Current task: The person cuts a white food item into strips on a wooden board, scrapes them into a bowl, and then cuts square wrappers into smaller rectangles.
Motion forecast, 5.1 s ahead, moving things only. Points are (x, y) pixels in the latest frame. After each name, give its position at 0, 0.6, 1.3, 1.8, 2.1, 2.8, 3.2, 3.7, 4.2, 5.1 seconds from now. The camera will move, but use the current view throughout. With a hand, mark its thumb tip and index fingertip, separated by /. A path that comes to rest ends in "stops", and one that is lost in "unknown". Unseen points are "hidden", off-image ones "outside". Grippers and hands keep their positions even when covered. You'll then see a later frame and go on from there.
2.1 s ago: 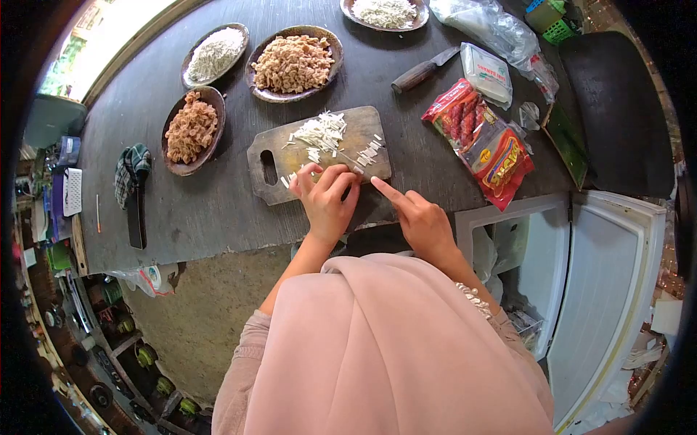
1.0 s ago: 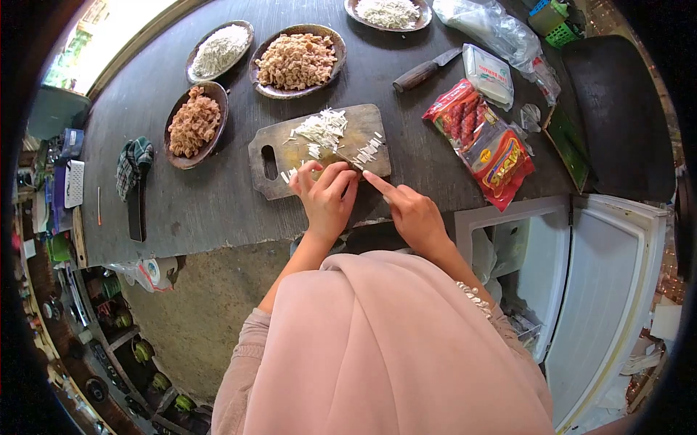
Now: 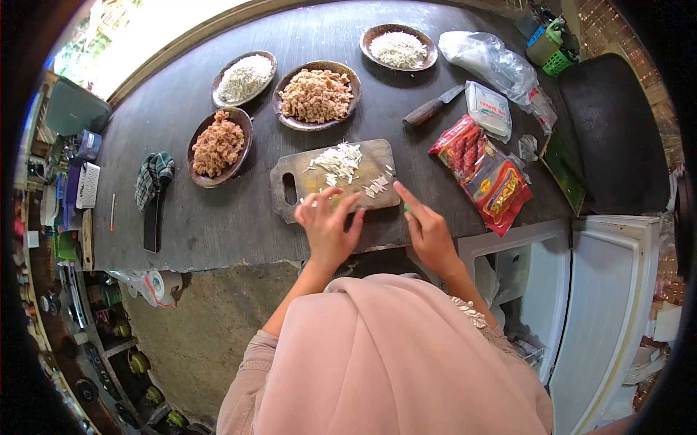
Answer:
wooden cutting board: (334, 179) (334, 179) (334, 179) (334, 179) (332, 182) (337, 183) (334, 86) (341, 57) (346, 53) (346, 50)
green-handled knife: (392, 177) (394, 170) (369, 179) (373, 167) (382, 168) (402, 161) (342, 125) (350, 80) (398, 51) (392, 51)
pile of thin white strips: (339, 162) (346, 163) (341, 177) (337, 178) (337, 178) (341, 176) (345, 76) (349, 52) (382, 41) (398, 50)
left hand: (356, 212)/(354, 196) (358, 185)/(344, 150) (337, 181)/(328, 153) (308, 178)/(292, 149) (282, 191)/(266, 181) (273, 185)/(272, 173) (283, 97)/(275, 90) (301, 59)/(286, 58) (318, 47)/(302, 48) (314, 46)/(296, 48)
right hand: (409, 216)/(400, 185) (407, 203)/(397, 170) (399, 209)/(382, 176) (404, 199)/(382, 171) (400, 199)/(388, 163) (414, 184)/(431, 144) (379, 158)/(378, 107) (375, 106)/(375, 77) (408, 71)/(417, 63) (404, 71)/(413, 61)

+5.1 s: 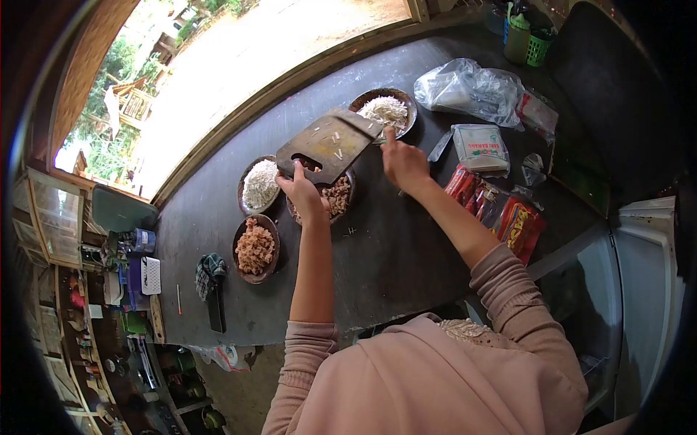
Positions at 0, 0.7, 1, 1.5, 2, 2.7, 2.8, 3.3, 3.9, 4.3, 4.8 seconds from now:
wooden cutting board: (327, 147) (325, 141) (329, 125) (329, 136) (304, 193) (352, 273) (359, 271) stops
green-handled knife: (366, 132) (368, 129) (352, 128) (380, 123) (382, 135) (398, 221) (395, 222) (409, 234) (425, 259) (416, 246) (421, 256)
left hand: (295, 160)/(284, 161) (293, 154)/(282, 155) (297, 137)/(282, 138) (296, 148)/(280, 149) (253, 224)/(246, 214) (307, 291)/(295, 280) (315, 291)/(300, 280) (321, 290)/(302, 276) (370, 291)/(369, 274) (378, 299)/(380, 282) (423, 272)/(425, 254)
right hand: (383, 148)/(389, 132) (380, 148)/(387, 129) (367, 148)/(374, 128) (391, 136)/(394, 110) (397, 160)/(407, 129) (407, 242)/(410, 210) (407, 248)/(410, 216) (418, 258)/(423, 226) (431, 294)/(439, 274) (427, 283)/(427, 264) (471, 246)/(473, 231)

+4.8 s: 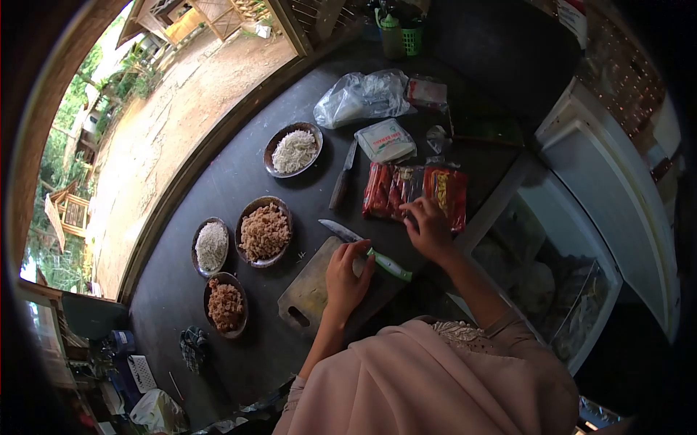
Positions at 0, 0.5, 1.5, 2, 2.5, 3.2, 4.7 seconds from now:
left hand: (372, 258)/(367, 242) (393, 182)/(394, 169) (389, 157)/(390, 155) (390, 157)/(391, 155) (392, 157)/(392, 151) (396, 157)/(396, 150) (392, 249)/(384, 242)
right hand: (406, 221)/(401, 208) (403, 152)/(398, 145) (405, 148)/(405, 146) (405, 147)/(406, 145) (405, 145)/(407, 147) (403, 146)/(403, 144) (423, 234)/(416, 223)

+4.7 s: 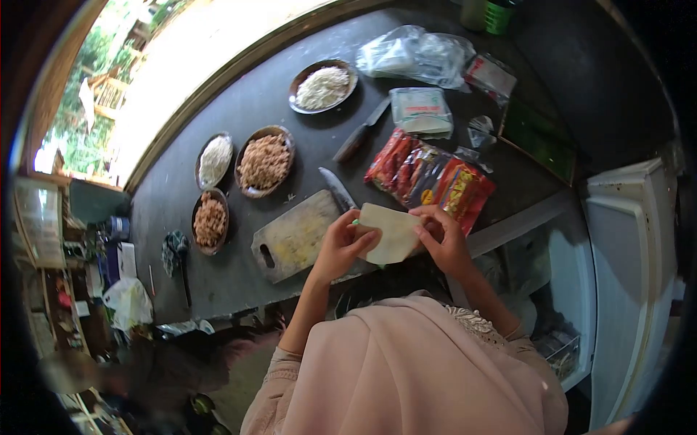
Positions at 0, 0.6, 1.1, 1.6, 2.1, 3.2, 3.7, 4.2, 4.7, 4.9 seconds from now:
green-handled knife: (346, 203) (339, 212) (343, 216) (322, 236) (316, 239) (282, 244) (274, 230) (277, 228) (280, 231) (281, 233)
white square wrapper: (388, 233) (305, 244) (290, 235) stops
left hand: (373, 233)/(369, 221) (283, 247)/(267, 226) (275, 228)/(255, 207) (305, 256)/(277, 216) (296, 260)/(273, 223) (288, 256)/(284, 235) (287, 249)/(283, 229) stops
right hand: (412, 232)/(410, 216) (362, 244)/(366, 220) (366, 245)/(371, 224) (344, 254)/(345, 235) (338, 263)/(336, 238) (315, 280)/(301, 252) (308, 270)/(292, 238) (310, 268)/(291, 235) (313, 272)/(295, 240) (313, 276)/(295, 244)

